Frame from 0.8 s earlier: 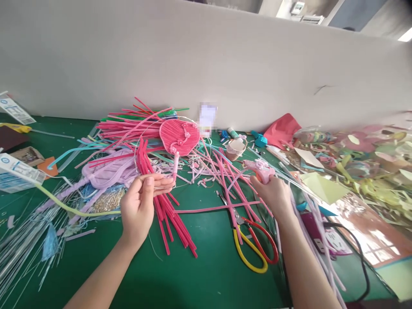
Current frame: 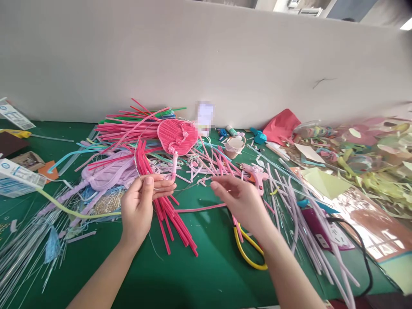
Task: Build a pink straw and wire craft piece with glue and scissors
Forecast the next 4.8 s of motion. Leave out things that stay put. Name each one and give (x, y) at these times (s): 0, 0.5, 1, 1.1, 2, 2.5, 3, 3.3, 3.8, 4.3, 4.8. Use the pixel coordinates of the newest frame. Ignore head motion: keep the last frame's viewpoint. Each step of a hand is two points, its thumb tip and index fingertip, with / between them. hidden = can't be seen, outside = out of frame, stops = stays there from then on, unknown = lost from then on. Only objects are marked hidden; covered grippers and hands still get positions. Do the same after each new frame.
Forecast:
thin white wire loop: (165, 149) (183, 163) (199, 175) (196, 180) (192, 197) stops
left hand: (152, 177)/(160, 179) (164, 181)/(174, 186) (166, 188)/(177, 188) (166, 190)/(177, 187) (169, 192)/(179, 185) stops
right hand: (213, 182)/(213, 181) (200, 182)/(198, 187) (227, 169)/(235, 154) (221, 172)/(226, 158) (199, 189)/(195, 190) (199, 187)/(197, 187) (204, 187)/(201, 189) (204, 187)/(204, 188) (201, 190)/(205, 182) (194, 195)/(194, 180) (190, 194)/(187, 180)

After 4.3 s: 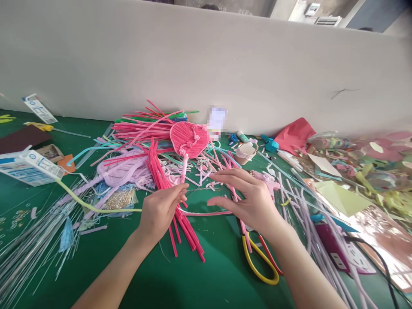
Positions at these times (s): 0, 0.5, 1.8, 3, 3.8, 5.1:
thin white wire loop: (205, 201) (204, 202) (202, 202) (197, 198) (189, 177) (194, 189)
left hand: (181, 193)/(191, 186) (182, 194)/(190, 186) (182, 194)/(191, 186) (177, 192)/(187, 183) (171, 190)/(182, 182) (191, 199)/(195, 201)
right hand: (208, 198)/(209, 183) (204, 198)/(202, 184) (198, 199)/(197, 179) (193, 196)/(193, 208) (200, 174)/(192, 184) (190, 185)/(190, 192)

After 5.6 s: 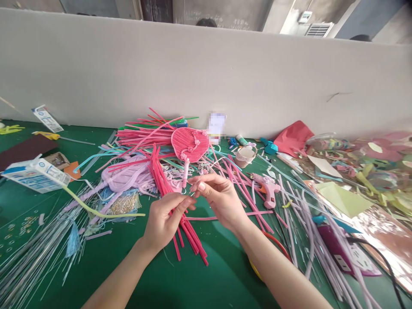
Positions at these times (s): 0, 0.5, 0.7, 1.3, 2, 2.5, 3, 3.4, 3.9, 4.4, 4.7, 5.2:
thin white wire loop: (196, 187) (197, 187) (197, 186) (192, 185) (192, 187) (190, 181) (191, 176) (182, 172) (174, 164) (190, 152) (202, 165) (194, 139)
scissors with red and yellow handles: (259, 235) (259, 235) (259, 235) (259, 235) (259, 235) (259, 235) (253, 233) (261, 228) (248, 235) (226, 248) (218, 223) (212, 226)
left hand: (189, 200)/(197, 206) (192, 201)/(200, 210) (192, 201)/(198, 215) (189, 198)/(184, 219) (190, 198)/(194, 214) (183, 193)/(188, 196) (184, 187)/(185, 191) (176, 180)/(176, 183) (165, 160)/(168, 165) (180, 139)/(185, 144) (197, 152)/(198, 152) (170, 134)/(179, 147)
right hand: (199, 185)/(197, 182) (200, 184)/(198, 187) (197, 183)/(197, 187) (190, 186)/(187, 188) (193, 184)/(188, 194) (186, 206)/(187, 213) (268, 242)/(265, 232) (273, 239)/(267, 223) unknown

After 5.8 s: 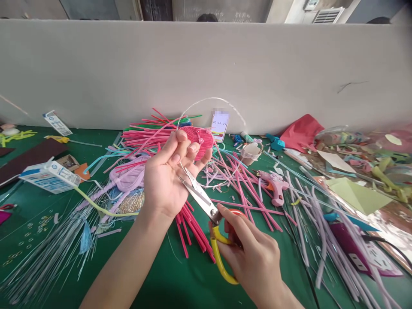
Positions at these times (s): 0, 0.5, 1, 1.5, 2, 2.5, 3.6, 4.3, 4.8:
thin white wire loop: (211, 137) (193, 135) (194, 141) (204, 157) hidden hidden hidden hidden hidden
scissors with red and yellow handles: (216, 216) (227, 214) (238, 207) (242, 201) (235, 202) (229, 209) (237, 206) (221, 194) (220, 194)
left hand: (176, 134)/(177, 139) (168, 130)/(172, 138) (171, 131)/(181, 141) (186, 141)/(194, 152) (192, 169)/(187, 157) (208, 213)/(209, 215) (193, 206)/(195, 232) (181, 205)/(185, 234) (182, 208)/(194, 236)
right hand: (223, 230)/(219, 210) (196, 257)/(222, 203) (260, 198)/(205, 211) (272, 197)/(209, 210) (315, 234)/(200, 208) unknown

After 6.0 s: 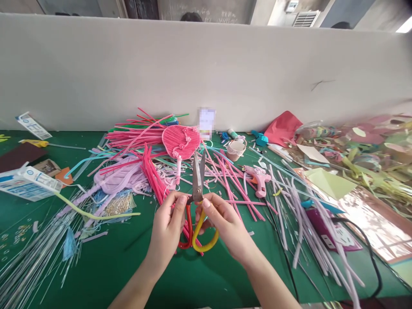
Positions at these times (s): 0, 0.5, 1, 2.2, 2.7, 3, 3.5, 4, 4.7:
scissors with red and yellow handles: (198, 196) (204, 203) (204, 211) (191, 189) (196, 187) (197, 188) (192, 190) (197, 189) (195, 186)
left hand: (185, 195)/(187, 206) (190, 200)/(193, 216) (172, 219)/(179, 214) (175, 202)/(173, 229) (177, 200)/(180, 227) (179, 202)/(176, 230) (175, 203)/(171, 232) (175, 199)/(180, 214) (181, 200)/(188, 209)
right hand: (204, 200)/(198, 210) (211, 207)/(214, 231) (236, 249)/(210, 236) (222, 196)/(213, 219) (214, 205)/(203, 211) (208, 208)/(201, 231) (198, 227)/(193, 257) (200, 216)/(190, 250) (207, 207)/(196, 243)

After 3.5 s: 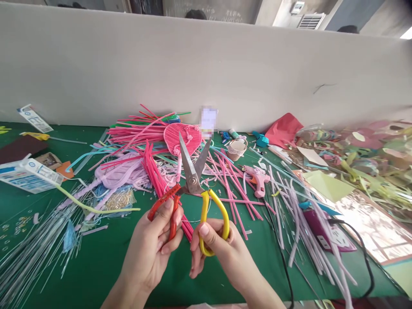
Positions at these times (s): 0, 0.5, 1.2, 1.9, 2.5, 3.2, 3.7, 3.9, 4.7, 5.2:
scissors with red and yellow handles: (194, 186) (198, 185) (196, 183) (198, 185) (197, 181) (209, 193) (214, 193) (214, 195) (209, 193) (197, 202)
left hand: (177, 198)/(172, 226) (177, 195)/(180, 210) (182, 196)/(188, 206) (184, 201)/(192, 208) (185, 197)/(188, 210) (201, 200)/(202, 202) (192, 205)/(190, 227) (186, 213)/(189, 237) (188, 222)/(196, 240) (184, 209)/(182, 234)
right hand: (198, 222)/(192, 251) (200, 212)/(189, 244) (208, 203)/(195, 239) (214, 203)/(206, 222) (218, 197)/(209, 215) (211, 193)/(211, 210) (217, 196)/(215, 215) (219, 200)/(216, 221) (214, 192)/(214, 212) (205, 201)/(203, 222)

